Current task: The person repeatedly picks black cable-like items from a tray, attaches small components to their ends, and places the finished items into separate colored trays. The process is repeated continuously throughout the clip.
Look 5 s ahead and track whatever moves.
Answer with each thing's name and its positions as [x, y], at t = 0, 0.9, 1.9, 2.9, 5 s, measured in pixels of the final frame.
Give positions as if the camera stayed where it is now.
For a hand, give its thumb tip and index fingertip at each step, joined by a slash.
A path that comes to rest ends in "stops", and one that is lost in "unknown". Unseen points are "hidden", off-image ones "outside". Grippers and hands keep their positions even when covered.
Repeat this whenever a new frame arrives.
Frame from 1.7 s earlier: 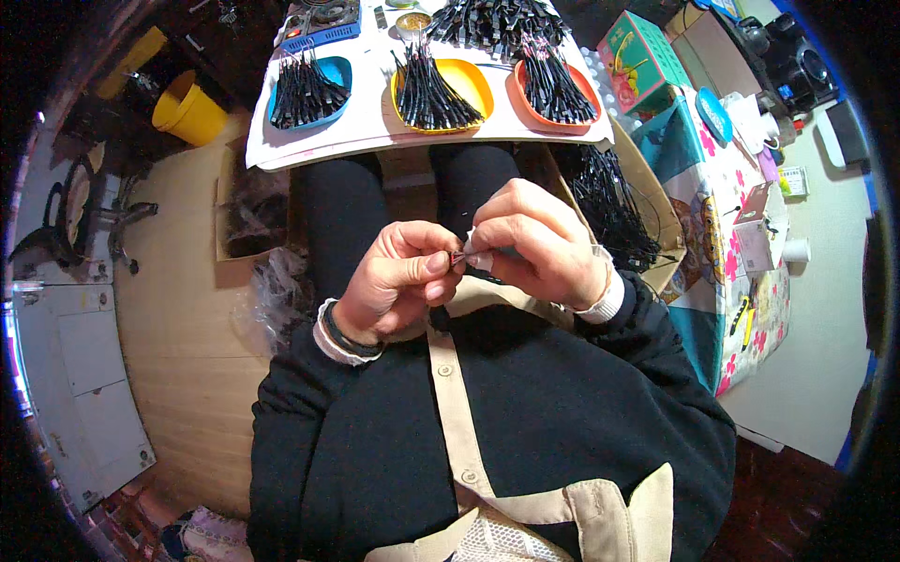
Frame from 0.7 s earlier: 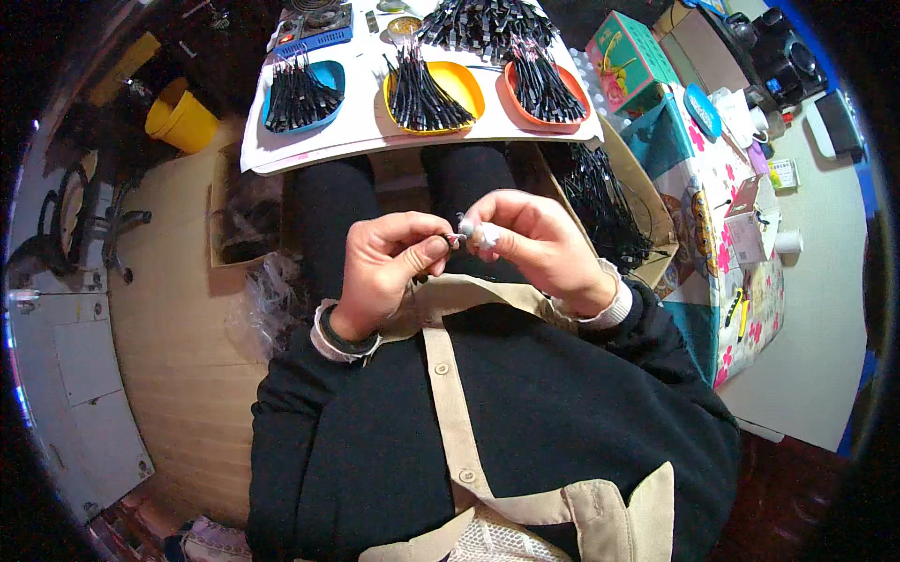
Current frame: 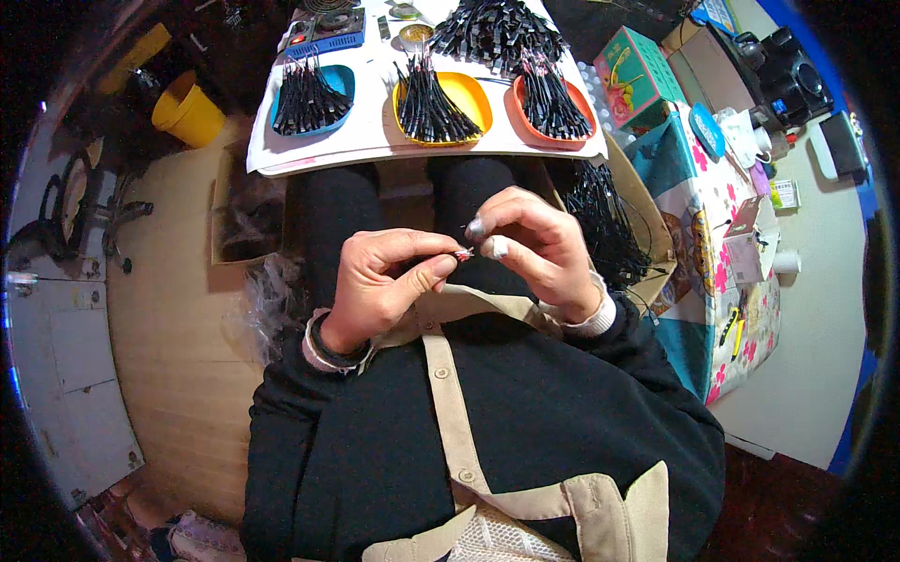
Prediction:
black multi-head cable bundle: [458, 257] [444, 208] [479, 67] [383, 68] [306, 178]
left hand: [450, 264]/[459, 253] [436, 217]/[439, 203] [463, 67]/[474, 59] [416, 16]/[423, 10] [323, 28]/[321, 28]
right hand: [483, 252]/[478, 233] [481, 206]/[481, 200] [500, 74]/[499, 57] [484, 160]/[483, 157] [468, 207]/[467, 195]

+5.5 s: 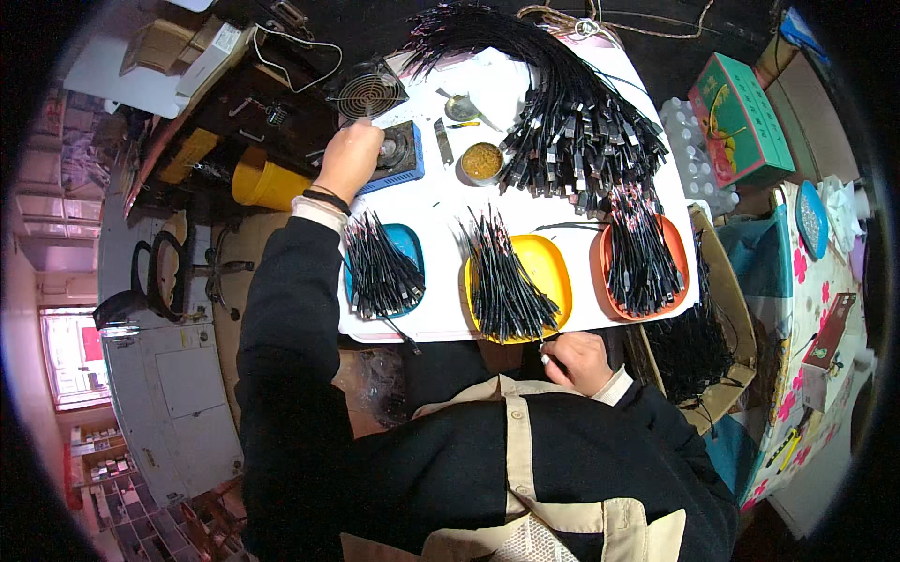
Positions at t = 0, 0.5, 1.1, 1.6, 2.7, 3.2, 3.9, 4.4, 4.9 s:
black multi-head cable bundle: [394, 330] [395, 360] [847, 394] [689, 243] hidden hidden hidden hidden hidden
short black connector cable: hidden hidden hidden hidden hidden [416, 344] [460, 370] [478, 396] [475, 432]
short black connector cable: hidden hidden hidden hidden hidden hidden [476, 367] [487, 361] [486, 398]
left hand: [371, 143]/[371, 145] [365, 269]/[371, 254] [451, 336]/[460, 307] [389, 321]/[391, 309] [350, 239]/[349, 241] [406, 314]/[414, 301] [445, 354]/[461, 339] [475, 367]/[489, 357] [464, 395]/[477, 385]
right hand: [549, 361]/[550, 351] [523, 365]/[521, 342] [811, 403]/[801, 382] [685, 270]/[693, 260] [533, 264]/[543, 259] [510, 255]/[526, 251] [480, 378]/[492, 370] [501, 361]/[500, 347] [499, 394]/[493, 378]

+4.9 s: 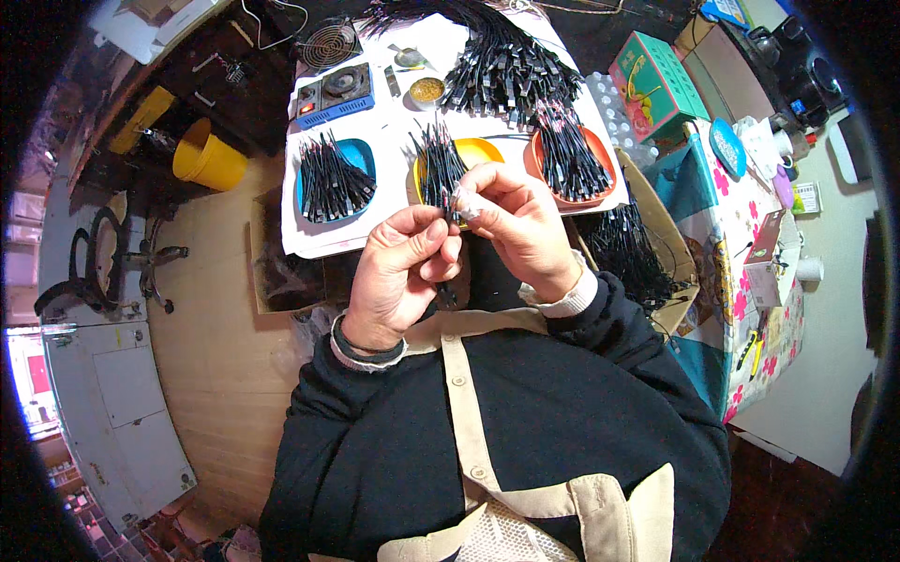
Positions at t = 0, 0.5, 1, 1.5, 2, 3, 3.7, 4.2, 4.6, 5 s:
short black connector cable: [446, 267] [450, 235] [492, 232] [486, 206] [482, 212] [482, 208] [456, 197] [430, 198] [421, 187] [394, 164]
short black connector cable: [454, 222] [454, 222] [496, 229] [487, 202] [495, 194] [484, 203] hidden hidden hidden hidden
short black connector cable: hidden hidden hidden [587, 157] [516, 217] [488, 200] hidden hidden hidden hidden
long black USB cable: hidden hidden hidden hidden hidden hidden hidden hidden [503, 112] [488, 167]
left hand: [431, 227]/[443, 215] [434, 234]/[446, 224] [485, 236]/[493, 220] [482, 207]/[489, 209] [471, 177]/[483, 170] [474, 204]/[486, 202] [453, 200]/[467, 207] [426, 204]/[440, 210] [408, 145]/[430, 140] [360, 105]/[379, 101]
right hand: [468, 204]/[459, 196] [467, 203]/[454, 200] [494, 212]/[475, 203] [591, 154]/[595, 157] [525, 212]/[517, 215] [498, 194]/[491, 186] [499, 73]/[500, 80] [467, 33]/[474, 32] [499, 71]/[510, 84] [468, 309]/[479, 299]

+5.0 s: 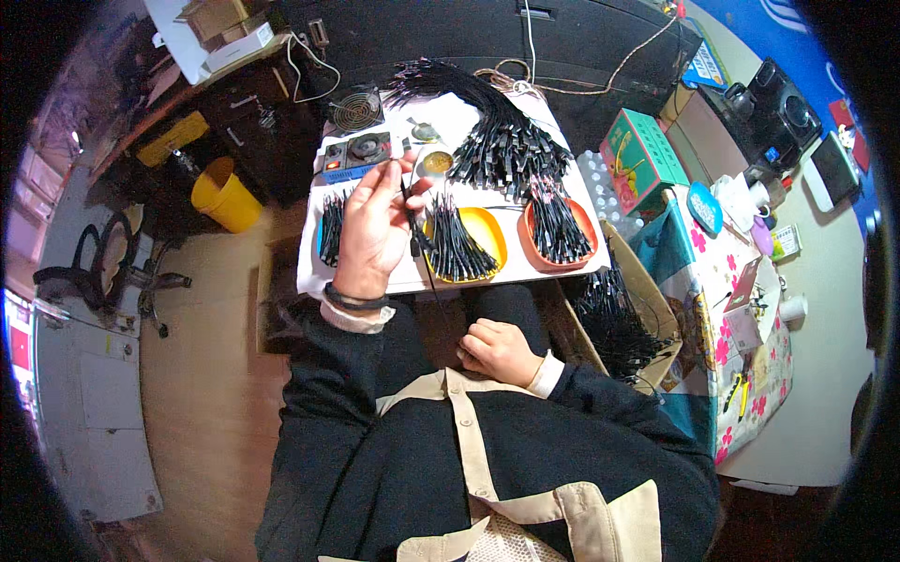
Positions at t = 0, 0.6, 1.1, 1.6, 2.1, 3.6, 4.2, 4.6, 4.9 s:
short black connector cable: [411, 218] [430, 341] [468, 331] [472, 325] [496, 336] [495, 352] [490, 348] [487, 370] [495, 384]
long black USB cable: [487, 228] [454, 326] [478, 321] hidden hidden hidden hidden hidden hidden
left hand: [389, 166]/[404, 164] [435, 352]/[446, 348] [463, 336]/[472, 331] [477, 334]/[478, 325] [489, 345]/[500, 340] [489, 357]/[499, 360] [484, 356]/[493, 354] [480, 374]/[486, 379] [489, 384]/[493, 389]
right hand: [462, 356]/[473, 347] [462, 315]/[461, 311] [484, 331]/[485, 326] [496, 336]/[503, 328] [505, 343]/[508, 336] [502, 339]/[486, 324] [506, 328]/[504, 328] [531, 341]/[529, 327] [512, 385]/[508, 372]

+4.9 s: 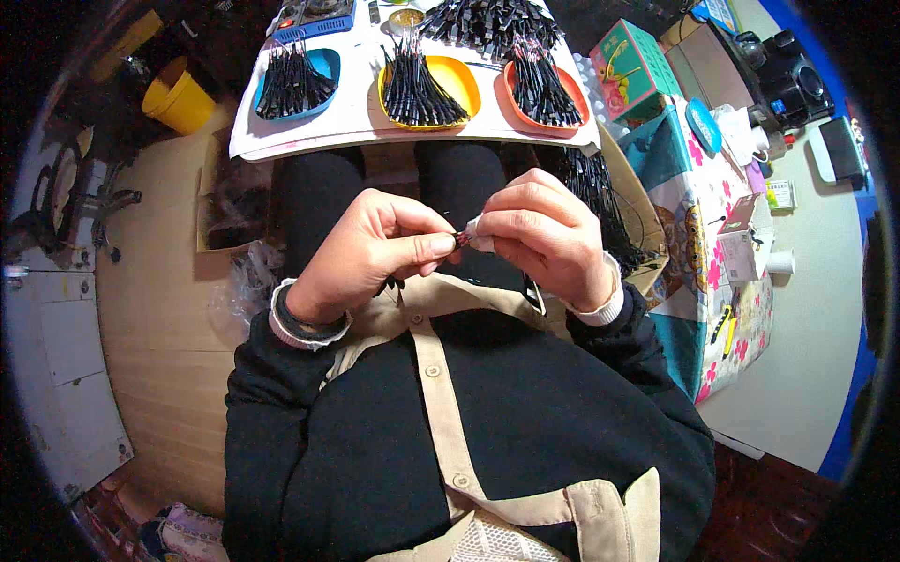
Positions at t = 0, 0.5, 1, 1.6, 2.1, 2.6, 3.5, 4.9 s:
short black connector cable: [460, 240] [458, 217] [462, 231] [460, 252] [441, 254] [455, 253] [452, 251] [328, 88]
left hand: [452, 240]/[457, 250] [444, 232]/[448, 216] [448, 247]/[453, 229] [448, 259]/[453, 259] [429, 256]/[440, 250] [443, 256]/[449, 248] [440, 252]/[453, 246] [395, 0]/outside
right hand: [484, 245]/[480, 219] [480, 222]/[481, 209] [480, 228]/[473, 238] [489, 254]/[486, 224] [507, 222]/[509, 198] [475, 252]/[472, 246] [476, 247]/[474, 231] [452, 182]/[454, 179]

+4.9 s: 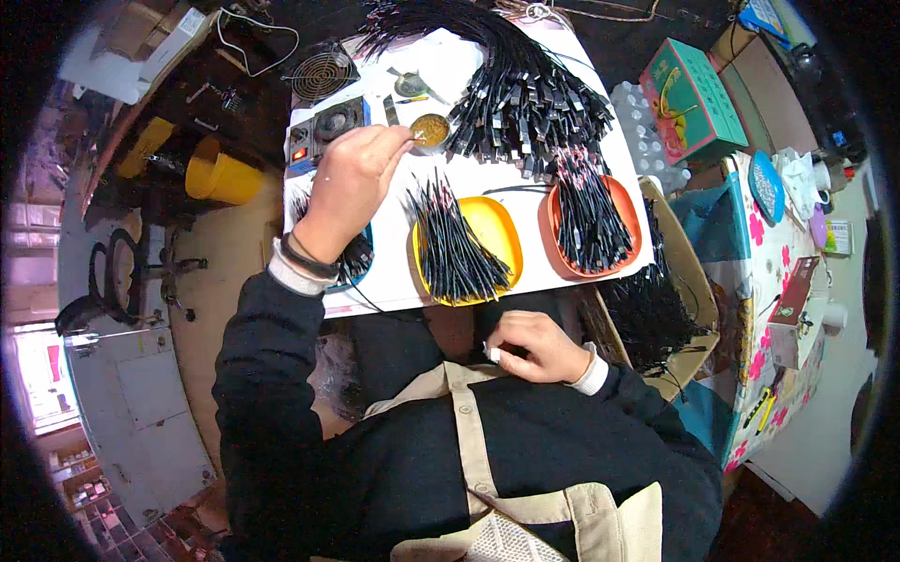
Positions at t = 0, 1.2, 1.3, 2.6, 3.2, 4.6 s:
short black connector cable: [363, 295] [368, 295] [367, 293] [356, 312] [355, 312] hidden
left hand: [403, 149]/[405, 137] [430, 136]/[425, 136] [428, 135]/[424, 133] [323, 129]/[323, 127] [319, 207]/[325, 198] [332, 217]/[322, 224]
right hand: [496, 356]/[499, 348] [506, 340]/[508, 333] [506, 340]/[508, 333] [506, 340]/[507, 332] [472, 326]/[467, 304] [698, 254]/[703, 260]

